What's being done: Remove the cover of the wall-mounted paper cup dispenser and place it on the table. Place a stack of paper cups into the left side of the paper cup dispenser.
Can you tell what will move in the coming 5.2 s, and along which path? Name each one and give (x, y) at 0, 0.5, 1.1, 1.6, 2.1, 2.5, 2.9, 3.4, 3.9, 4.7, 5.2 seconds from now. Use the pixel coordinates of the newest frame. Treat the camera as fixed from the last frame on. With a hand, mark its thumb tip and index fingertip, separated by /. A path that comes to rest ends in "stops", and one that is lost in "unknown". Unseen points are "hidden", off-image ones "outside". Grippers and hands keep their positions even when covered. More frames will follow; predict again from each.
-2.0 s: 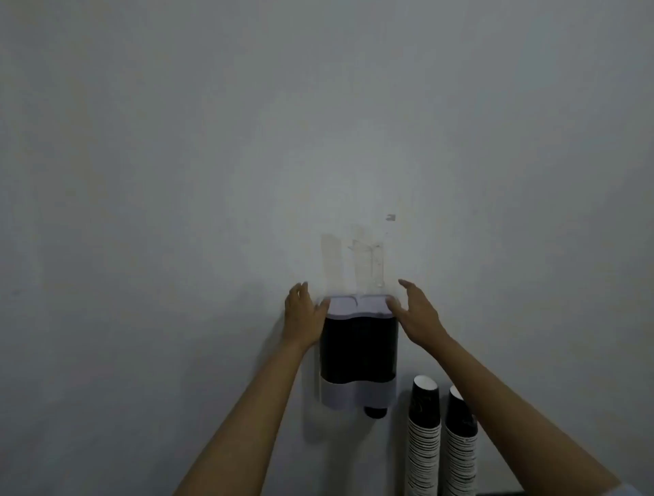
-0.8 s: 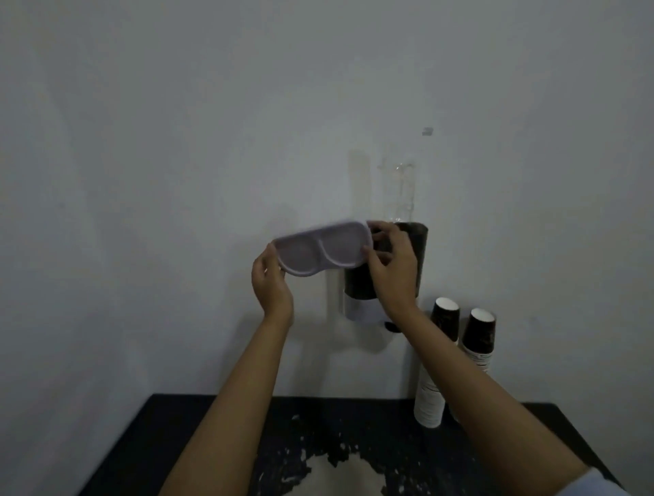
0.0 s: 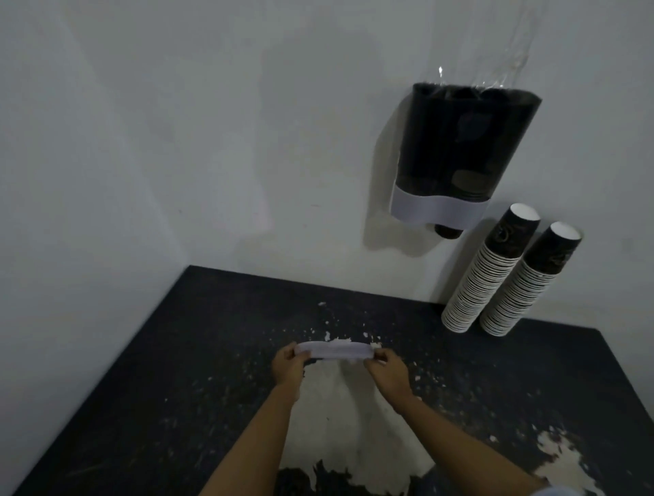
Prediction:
lavender plastic dispenser cover: (335, 351) (319, 346) (320, 351) stops
stack of dark paper cups with white rims: (468, 305) (468, 305) (468, 305) (468, 308) (438, 317) (447, 292) (436, 292) (415, 312) (416, 314) (413, 243) (439, 183)
stack of dark paper cups with white rims: (503, 245) (503, 245) (503, 245) (503, 247) (382, 321) (391, 350) (410, 367) (409, 395) (412, 402) (418, 384) (424, 356)
left hand: (305, 354)/(297, 348) (297, 351)/(283, 347) (452, 271)/(461, 259) (516, 260)/(508, 224) (380, 334)/(367, 301) (378, 395)/(368, 351) (423, 368)/(409, 321) (428, 379)/(412, 328) (432, 380)/(421, 330) (439, 291)/(417, 241) (462, 201)/(447, 158)
right hand: (367, 360)/(366, 359) (345, 364)/(345, 353) (459, 338)/(458, 332) (494, 327)/(487, 326) (427, 307)/(418, 326) (414, 324)/(432, 309) (423, 350)/(441, 308) (409, 386)/(423, 336) (413, 384)/(425, 341) (411, 383)/(425, 326) (453, 251)/(467, 199)

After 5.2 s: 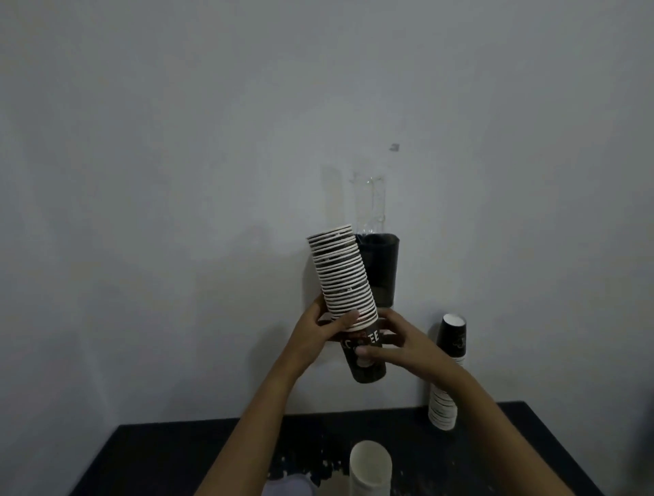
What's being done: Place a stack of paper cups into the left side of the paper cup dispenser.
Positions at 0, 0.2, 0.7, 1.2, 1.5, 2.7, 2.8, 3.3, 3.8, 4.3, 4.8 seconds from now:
stack of dark paper cups with white rims: (347, 302) (347, 288) (348, 264) (336, 162) (344, 206) (339, 267) (339, 269) (338, 290) stops
left hand: (355, 315)/(344, 286) (354, 299)/(344, 274) (357, 278)/(344, 252) (345, 188)/(327, 166) (347, 228)/(335, 209) (314, 209)/(326, 230) (314, 209)/(325, 231) (327, 224)/(326, 242) (305, 284)/(306, 286) (348, 343)/(332, 325) (342, 341)/(333, 329)
right hand: (360, 352)/(363, 312) (364, 326)/(362, 293) (339, 229)/(344, 209) (323, 147)/(342, 120) (332, 194)/(348, 179) (330, 238)/(351, 219) (329, 234)/(349, 218) (342, 227)/(341, 224) (376, 273)/(368, 273) (362, 335)/(357, 338) (359, 334)/(353, 335)

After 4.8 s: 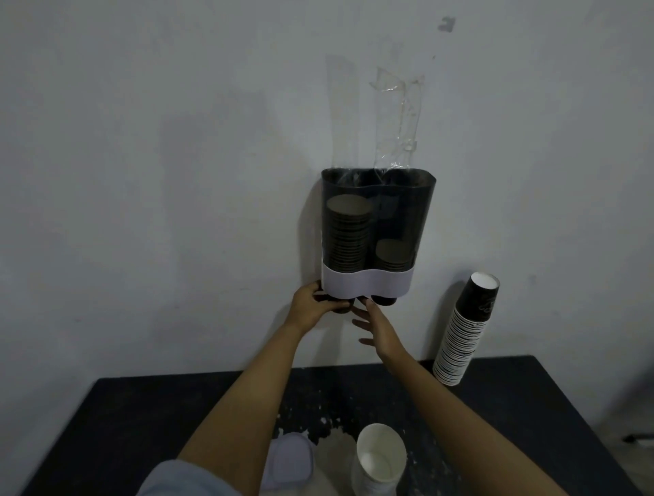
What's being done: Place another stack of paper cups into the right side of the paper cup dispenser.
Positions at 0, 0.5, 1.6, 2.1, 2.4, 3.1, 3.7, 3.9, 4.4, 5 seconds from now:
stack of dark paper cups with white rims: (378, 463) (378, 463) (421, 291) outside (444, 53) (407, 160) (402, 232) (402, 232) (402, 232) (397, 232)
left hand: (348, 306)/(336, 289) (332, 376)/(337, 379) (422, 243)/(412, 231) outside (473, 19)/outside (429, 137)/(397, 127) (404, 130)/(405, 161) (402, 128)/(406, 154) (364, 285)/(364, 291) (392, 315)/(382, 298)
right hand: (369, 299)/(361, 296) (405, 433)/(396, 418) (404, 299)/(411, 264) (444, 45)/(457, 17) (421, 94)/(435, 62) (396, 181)/(401, 150) (425, 142)/(409, 168) (441, 140)/(422, 159) (416, 290)/(422, 276) (385, 298)/(391, 282)

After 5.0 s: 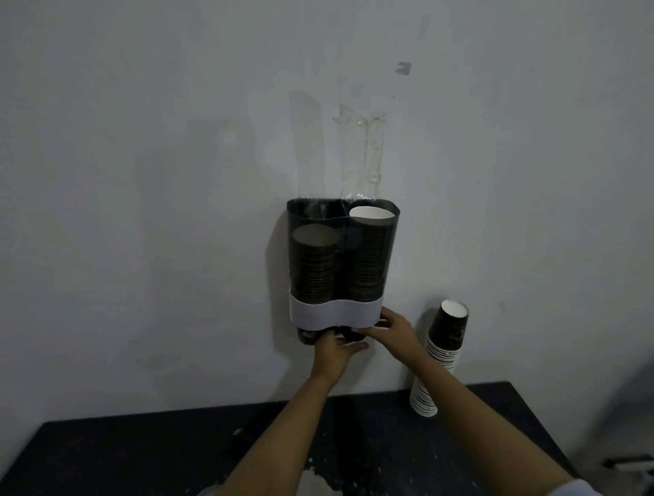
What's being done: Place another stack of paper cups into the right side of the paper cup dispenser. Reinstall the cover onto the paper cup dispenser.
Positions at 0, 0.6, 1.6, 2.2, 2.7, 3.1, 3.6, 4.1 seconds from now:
lavender plastic dispenser cover: hidden outside outside outside outside (265, 452) (300, 346) (351, 216)
left hand: (363, 346)/(353, 327) (359, 340)/(353, 325) (280, 427)/(281, 420) outside outside (229, 429)/(232, 429) (277, 320)/(238, 317) (329, 229)/(280, 184)
right hand: (355, 328)/(362, 311) (354, 331)/(360, 314) (350, 420)/(352, 398) outside outside/(294, 493) (319, 413)/(328, 425) (352, 318)/(370, 317) (407, 221)/(423, 210)

